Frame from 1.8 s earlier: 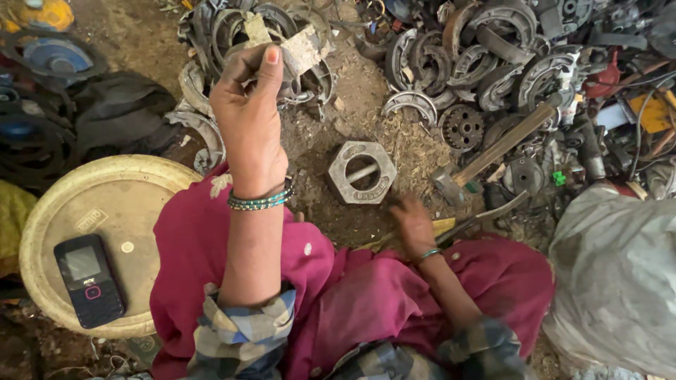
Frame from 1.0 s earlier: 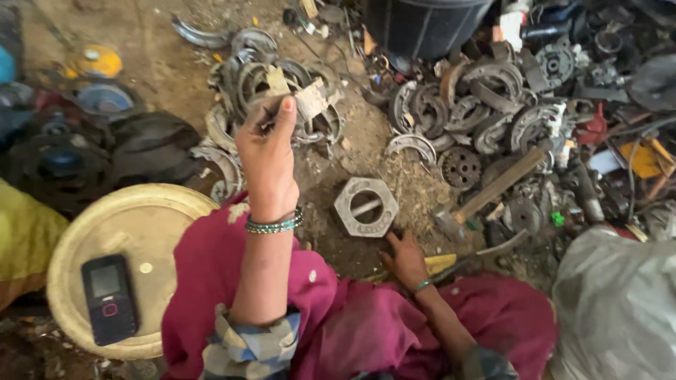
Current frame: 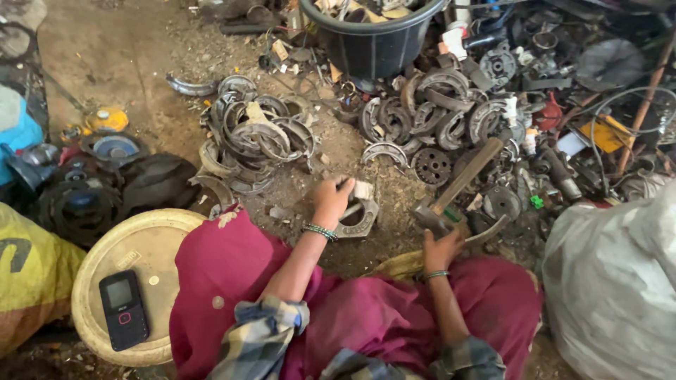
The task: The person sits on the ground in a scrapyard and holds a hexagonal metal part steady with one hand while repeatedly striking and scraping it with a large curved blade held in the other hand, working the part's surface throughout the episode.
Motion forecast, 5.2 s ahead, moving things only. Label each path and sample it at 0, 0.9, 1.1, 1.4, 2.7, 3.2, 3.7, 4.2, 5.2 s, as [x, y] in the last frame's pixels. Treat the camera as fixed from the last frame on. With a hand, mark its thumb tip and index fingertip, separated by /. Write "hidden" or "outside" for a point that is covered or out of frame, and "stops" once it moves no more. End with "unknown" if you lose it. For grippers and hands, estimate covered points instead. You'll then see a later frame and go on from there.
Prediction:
large curved blade: [481, 234] [477, 241] [476, 240] [475, 240] [379, 195] [382, 191] [430, 182] [467, 188] [472, 175]
right hand: [424, 225]/[456, 219] [432, 232]/[433, 235] [436, 236]/[439, 239] [437, 233]/[442, 237] [375, 256]/[388, 225] [380, 248]/[398, 219] [392, 238]/[405, 220] [401, 234]/[427, 218] [412, 242]/[439, 225]

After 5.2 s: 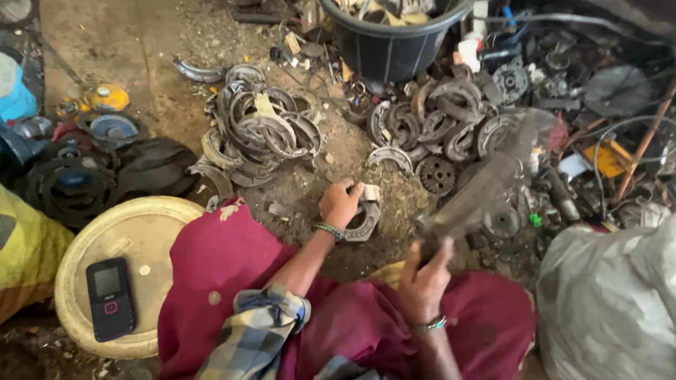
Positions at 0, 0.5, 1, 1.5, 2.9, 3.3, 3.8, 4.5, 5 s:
curved metal brake shoe with pale lining: [365, 191] [366, 191] [367, 192] [368, 190] [368, 194] [373, 195] [373, 197] [378, 202] [379, 200]
large curved blade: [481, 190] [466, 177] [458, 174] [439, 173] [452, 188] [450, 177] [397, 193] [483, 183] [454, 176]
left hand: [362, 186]/[352, 187] [362, 184]/[352, 185] [364, 184]/[352, 182] [364, 182]/[354, 185] [363, 186]/[355, 188] [368, 187]/[359, 187] [367, 190]/[358, 191] [374, 196]/[367, 199] [374, 197]/[365, 197]
right hand: [412, 251]/[441, 236] [413, 250]/[439, 235] [414, 247]/[435, 236] [409, 248]/[424, 242] [398, 251]/[414, 240] [408, 252]/[428, 238] [386, 257]/[400, 247] [423, 253]/[438, 251] [416, 248]/[429, 245]

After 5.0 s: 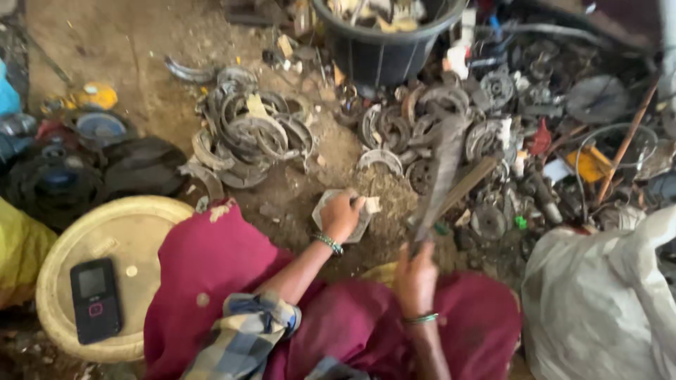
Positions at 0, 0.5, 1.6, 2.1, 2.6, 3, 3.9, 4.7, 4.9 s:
large curved blade: [441, 179] [397, 197] [385, 202] [381, 205] [455, 210] [562, 260] [390, 205] [409, 207] [391, 203]
right hand: [405, 250]/[418, 247] [386, 253]/[401, 239] [387, 263]/[398, 250] [390, 267]/[401, 248] [406, 255]/[416, 257] [432, 257]/[442, 255] [390, 260]/[402, 252] [388, 267]/[401, 260] [379, 264]/[389, 263]

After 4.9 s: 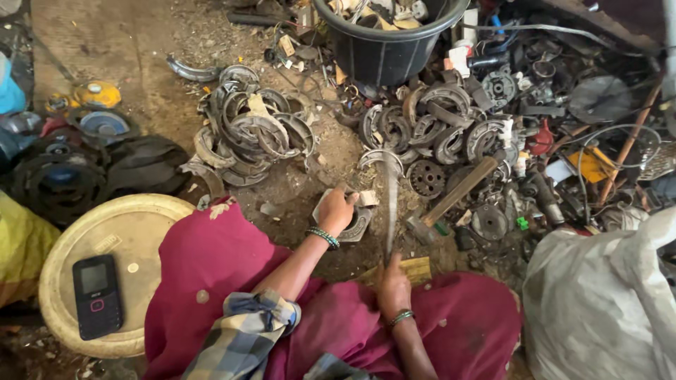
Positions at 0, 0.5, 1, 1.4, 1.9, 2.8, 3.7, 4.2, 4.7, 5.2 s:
large curved blade: [392, 203] [384, 209] [387, 216] [492, 207] [562, 265] [390, 202] [569, 261] [531, 187] [429, 174] [393, 194]
left hand: [356, 195]/[346, 195] [363, 200]/[359, 200] [361, 200]/[359, 199] [367, 205]/[360, 204] [366, 204]/[357, 200] [366, 199]/[358, 193] [365, 204]/[359, 204] [363, 203]/[356, 199] [361, 202]/[357, 198] [365, 201]/[357, 193]
right hand: [380, 264]/[390, 263] [377, 264]/[386, 258] [380, 262]/[392, 253] [414, 250]/[427, 251] [436, 260]/[447, 254] [381, 255]/[399, 242] [439, 249]/[446, 247] [430, 246]/[443, 240] [398, 246]/[408, 248] [377, 252]/[391, 248]

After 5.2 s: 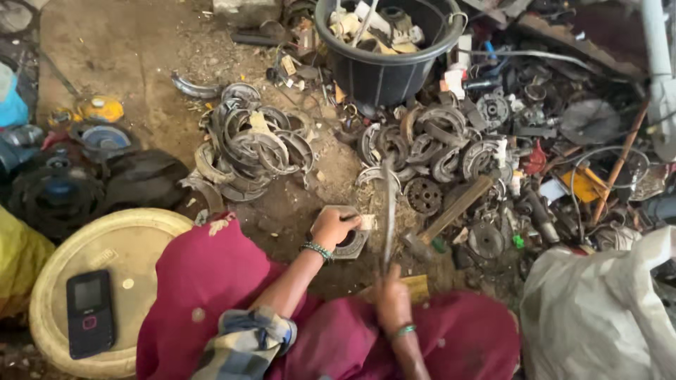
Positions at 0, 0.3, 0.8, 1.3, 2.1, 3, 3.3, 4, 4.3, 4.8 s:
curved metal brake shoe with pale lining: [362, 221] [361, 221] [360, 220] [359, 218] [359, 223] [342, 226] stops
large curved blade: [390, 211] [569, 332] [518, 214] [421, 200] [504, 217] [373, 227] [379, 217] [364, 223] [377, 213] [368, 219]
left hand: [362, 218]/[355, 210] [360, 222]/[355, 221] [360, 220]/[355, 215] [360, 216]/[356, 212] [361, 223]/[358, 219] [345, 258]/[343, 246] [339, 256]/[338, 248] [341, 250]/[339, 250] [340, 245]/[338, 250] [341, 244]/[340, 248]
right hand: [374, 270]/[388, 265] [436, 270]/[442, 265] [427, 266]/[440, 259] [398, 266]/[405, 263] [414, 264]/[426, 264] [356, 277]/[365, 272] [360, 276]/[369, 275] [361, 275]/[373, 266] stops

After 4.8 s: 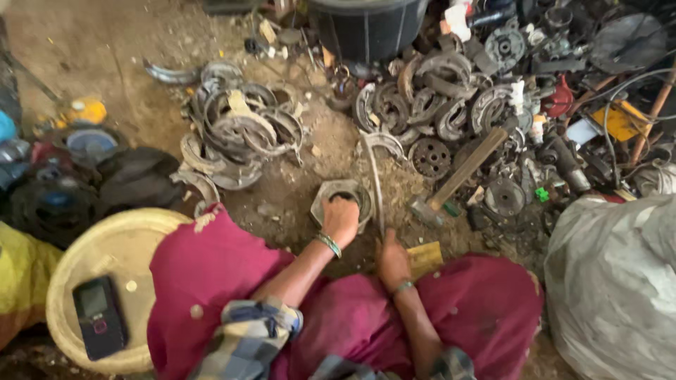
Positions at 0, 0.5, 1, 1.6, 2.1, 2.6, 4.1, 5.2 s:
large curved blade: [376, 185] [395, 177] [417, 172] [385, 181] [395, 178] [370, 182] [435, 157] [439, 148]
left hand: [351, 214]/[351, 218] [356, 209]/[353, 213] [355, 216]/[354, 218] [355, 212]/[355, 216] [361, 220]/[356, 214] [337, 190]/[338, 182] [337, 193]/[337, 191] [338, 186]/[338, 189]
right hand: [377, 239]/[388, 233] [385, 236]/[396, 234] [390, 235]/[401, 233] [386, 234]/[398, 232] [380, 231]/[391, 229] [368, 238]/[378, 233] [393, 238]/[406, 229] [401, 228]/[415, 219]

